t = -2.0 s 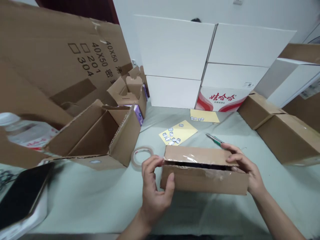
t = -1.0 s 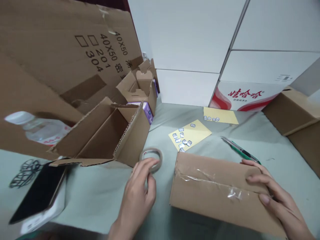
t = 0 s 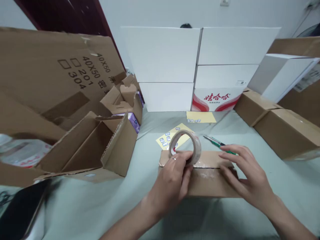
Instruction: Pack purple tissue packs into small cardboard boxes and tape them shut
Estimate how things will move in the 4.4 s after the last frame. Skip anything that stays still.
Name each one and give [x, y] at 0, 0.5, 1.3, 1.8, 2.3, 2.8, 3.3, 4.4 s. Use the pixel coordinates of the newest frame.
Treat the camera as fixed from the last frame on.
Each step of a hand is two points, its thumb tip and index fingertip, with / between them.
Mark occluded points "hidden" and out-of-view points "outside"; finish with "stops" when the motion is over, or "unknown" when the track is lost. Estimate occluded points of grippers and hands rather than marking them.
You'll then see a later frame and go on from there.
roll of clear tape: [185, 148] [196, 147] [181, 148] [177, 156] [184, 154] [187, 162] [171, 174] [177, 163]
green utility knife: [218, 143] [218, 143] [218, 143] [218, 143] [218, 143] [218, 143] [218, 143] [237, 179]
left hand: [186, 166]/[195, 156] [187, 173]/[183, 157] [169, 155]/[175, 157] [167, 150]/[170, 150] [179, 144]/[180, 143] [186, 150]/[187, 150] [167, 164]/[171, 160] [171, 158]/[172, 163]
right hand: [223, 167]/[219, 162] [204, 163]/[207, 167] [213, 161]/[206, 167] [214, 169]/[207, 173] [215, 169]/[208, 172] [213, 176]/[205, 178] [215, 195]/[206, 175] [247, 189]/[237, 175]

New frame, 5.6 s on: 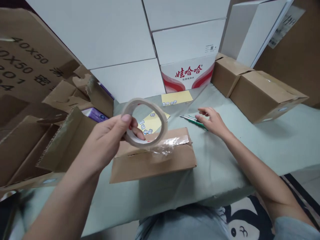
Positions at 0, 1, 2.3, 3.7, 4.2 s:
small brown cardboard box: [154, 157] [154, 155] [156, 155] [169, 157] [169, 157]
roll of clear tape: [144, 123] [199, 114] stops
green utility knife: [195, 121] [188, 120] stops
left hand: [133, 113]/[137, 128] [112, 163]/[128, 159] [120, 167]/[127, 163] [150, 114]/[152, 115] [145, 127]/[143, 124]
right hand: [195, 114]/[195, 111] [192, 143]/[198, 158] [171, 99]/[174, 100] [156, 113]/[161, 116] [173, 97]/[175, 94]

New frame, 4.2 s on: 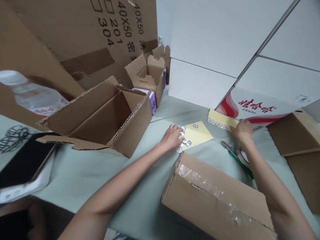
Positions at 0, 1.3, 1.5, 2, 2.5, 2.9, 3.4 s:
small brown cardboard box: [218, 200] [218, 200] [218, 200] [218, 200] [208, 189] [187, 211] [190, 222]
small blue-edged label sticker: hidden hidden [192, 138] [234, 139] outside outside outside
left hand: [186, 136]/[184, 131] [185, 132]/[188, 130] [188, 142]/[189, 136] [185, 130]/[189, 129] [209, 226]/[240, 181] [155, 227]/[192, 152] [143, 230]/[199, 165]
right hand: [225, 122]/[227, 119] [195, 133]/[194, 131] [189, 134]/[189, 132] [236, 139]/[233, 138] outside/[314, 215] outside outside

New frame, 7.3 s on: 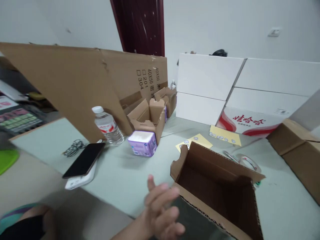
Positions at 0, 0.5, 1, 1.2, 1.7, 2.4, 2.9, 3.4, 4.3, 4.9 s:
small brown cardboard box: [218, 190] [218, 190] [218, 190] [218, 190] [218, 190] [220, 185] [211, 185] [187, 174] [193, 179] [201, 181]
purple tissue pack: [142, 143] [138, 143] [210, 151] [250, 158] [221, 192] hidden hidden hidden hidden hidden
small blue-edged label sticker: hidden hidden hidden hidden hidden hidden hidden [223, 179] [254, 195] [208, 144]
left hand: [177, 207]/[175, 195] [145, 145]/[120, 137] [203, 168]/[173, 117] [190, 173]/[189, 122] [168, 184]/[177, 160] [188, 174]/[190, 155] [188, 188]/[194, 169] [166, 179]/[172, 160] [167, 183]/[174, 162] [170, 186]/[178, 163]

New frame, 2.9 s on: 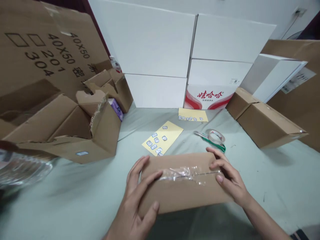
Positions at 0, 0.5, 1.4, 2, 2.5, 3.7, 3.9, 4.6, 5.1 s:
small brown cardboard box: [184, 181] [158, 178] [163, 183] [171, 184] [184, 165] [195, 165] [195, 166] [198, 171] [199, 172]
small blue-edged label sticker: hidden [197, 165] [224, 174] [179, 129] stops
small blue-edged label sticker: hidden hidden hidden hidden hidden [149, 168] [148, 167] [168, 132] hidden
left hand: [157, 200]/[161, 174] [121, 209]/[130, 173] [122, 216]/[134, 175] [127, 219]/[138, 175] [164, 193]/[158, 162] [146, 170]/[146, 174] [146, 168]/[146, 170] [172, 129]/[170, 126] [148, 132]/[154, 133]
right hand: [215, 173]/[211, 170] [215, 174]/[209, 160] [218, 161]/[218, 163] [176, 125]/[177, 123] unknown

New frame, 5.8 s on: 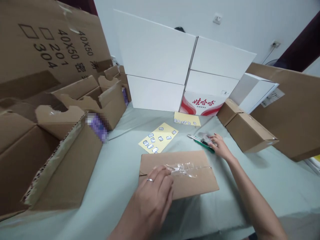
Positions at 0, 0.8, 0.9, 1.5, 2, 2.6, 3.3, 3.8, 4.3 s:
roll of clear tape: [210, 140] [173, 165] [172, 164] [170, 161] [161, 162] [170, 154] [167, 156] [163, 153] [163, 152]
left hand: [169, 184]/[177, 180] [162, 162]/[166, 165] [159, 161]/[164, 165] [156, 161]/[162, 165] [154, 148]/[155, 151] [162, 145]/[166, 139] [166, 149]/[173, 143] [155, 150]/[156, 151] [147, 156]/[154, 144]
right hand: [207, 138]/[207, 137] [189, 186]/[182, 178] [187, 183]/[191, 164] [194, 173]/[194, 179] [197, 167]/[195, 173] [197, 170]/[192, 175] [188, 206]/[177, 169] [203, 199]/[191, 173] [202, 141]/[205, 141]

